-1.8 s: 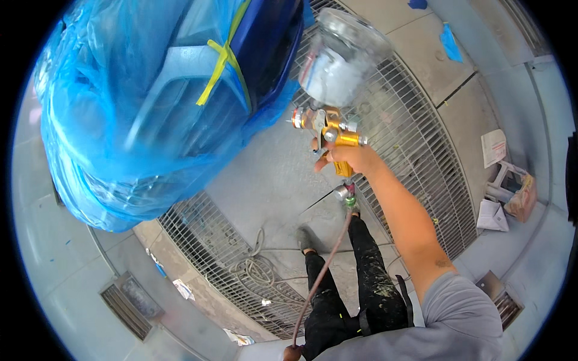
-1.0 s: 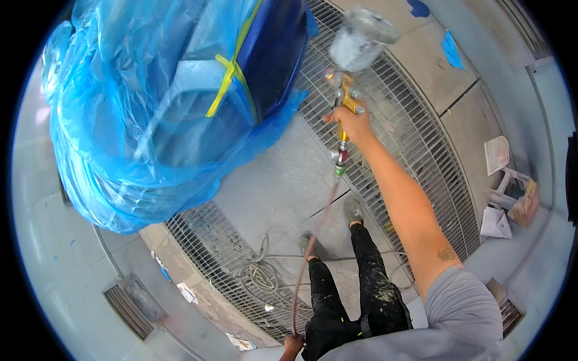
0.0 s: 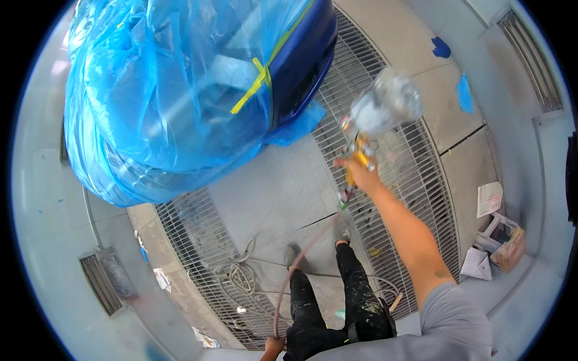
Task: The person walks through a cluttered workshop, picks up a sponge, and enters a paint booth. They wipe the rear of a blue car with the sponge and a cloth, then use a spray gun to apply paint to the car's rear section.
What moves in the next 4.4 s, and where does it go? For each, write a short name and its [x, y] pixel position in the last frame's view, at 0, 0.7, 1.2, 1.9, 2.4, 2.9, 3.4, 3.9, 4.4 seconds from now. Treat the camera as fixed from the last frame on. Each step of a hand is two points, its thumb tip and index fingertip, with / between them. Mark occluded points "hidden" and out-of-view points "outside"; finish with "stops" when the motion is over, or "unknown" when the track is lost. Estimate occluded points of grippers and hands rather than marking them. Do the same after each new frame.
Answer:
gold spray gun with paint cup: [366, 134] [399, 56] [370, 26] [370, 147] [388, 116] [380, 77] [356, 121] [344, 134] [373, 81]
long reddish air hose: [294, 266] [311, 227] [380, 235] [357, 276] [305, 271] [342, 242] [318, 252] [312, 260] [337, 230]
left hand: [284, 338]/[282, 343] [294, 321]/[289, 323] [307, 315]/[304, 313] [290, 328]/[285, 329] [286, 324]/[281, 325] [293, 318]/[288, 320] [287, 320]/[284, 323] [290, 326]/[285, 328] [297, 305]/[293, 306]
right hand: [344, 163]/[345, 151] [380, 90]/[378, 82] [386, 62]/[380, 55] [374, 180]/[366, 163] [369, 141]/[368, 131] [375, 109]/[375, 101] [344, 142]/[343, 134] [334, 161]/[333, 146] [365, 99]/[365, 96]

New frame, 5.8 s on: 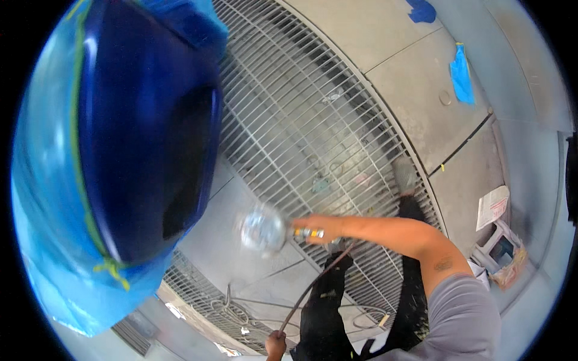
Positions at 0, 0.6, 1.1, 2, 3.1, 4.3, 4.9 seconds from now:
gold spray gun with paint cup: [284, 231] [284, 67] [284, 136] outside [351, 30] [323, 200] [198, 17]
long reddish air hose: [312, 284] [281, 231] [333, 257] [358, 215] [416, 226] [366, 273] [382, 263]
left hand: [286, 335]/[284, 336] [315, 318]/[315, 321] [317, 323]/[315, 327] [378, 305]/[375, 310] [386, 316]/[384, 317] [365, 340]/[363, 339] [361, 348]/[360, 347]
right hand: [307, 237]/[288, 227] [281, 90]/[276, 81] [313, 155]/[296, 149] [306, 22]/[290, 16] [375, 63]/[360, 62] [307, 217]/[287, 195] [254, 115]/[238, 103]

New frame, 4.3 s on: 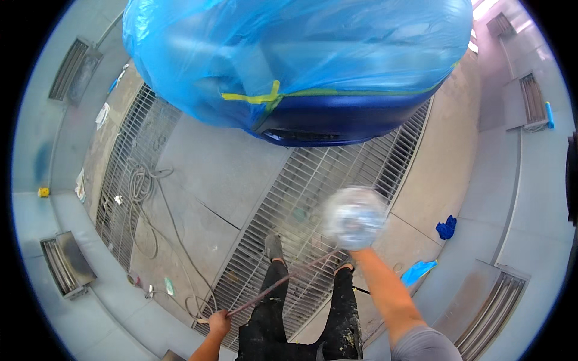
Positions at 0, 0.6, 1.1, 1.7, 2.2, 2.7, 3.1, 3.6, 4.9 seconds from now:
gold spray gun with paint cup: [354, 230] [434, 180] [415, 147] [266, 181] [252, 167] [197, 179] [249, 178] [159, 124] [132, 92]
long reddish air hose: [282, 281] [306, 284] [313, 304] [270, 295] [190, 258] [195, 249] [193, 244] [171, 211] [120, 190]
left hand: [230, 317]/[228, 316] [229, 319]/[228, 318] [226, 336]/[225, 334] [227, 321]/[224, 320] [162, 278]/[159, 276] [164, 273]/[163, 272] [163, 258]/[161, 257] [139, 245]/[138, 244] [89, 222]/[89, 218]
right hand: [338, 227]/[345, 211] [409, 205]/[411, 199] [399, 191]/[400, 176] [282, 202]/[280, 183] [247, 192]/[255, 175] [202, 189]/[198, 176] [247, 201]/[251, 182] [168, 138]/[165, 123] [133, 109]/[134, 94]

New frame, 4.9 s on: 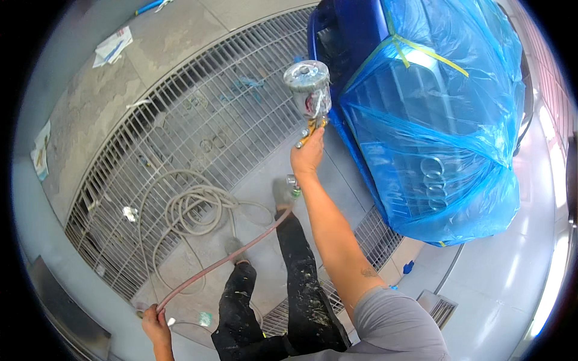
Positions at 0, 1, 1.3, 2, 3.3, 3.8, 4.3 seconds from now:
gold spray gun with paint cup: [310, 110] [287, 85] [292, 110] [289, 90] outside outside outside
long reddish air hose: [230, 257] [154, 164] [130, 132] [137, 29] outside outside outside
left hand: [161, 312]/[156, 307] [50, 154]/[50, 142] [55, 99]/[59, 89] unknown
right hand: [298, 141]/[319, 124] [267, 96]/[283, 91] [262, 105]/[278, 106] [264, 70]/[272, 74] outside outside outside

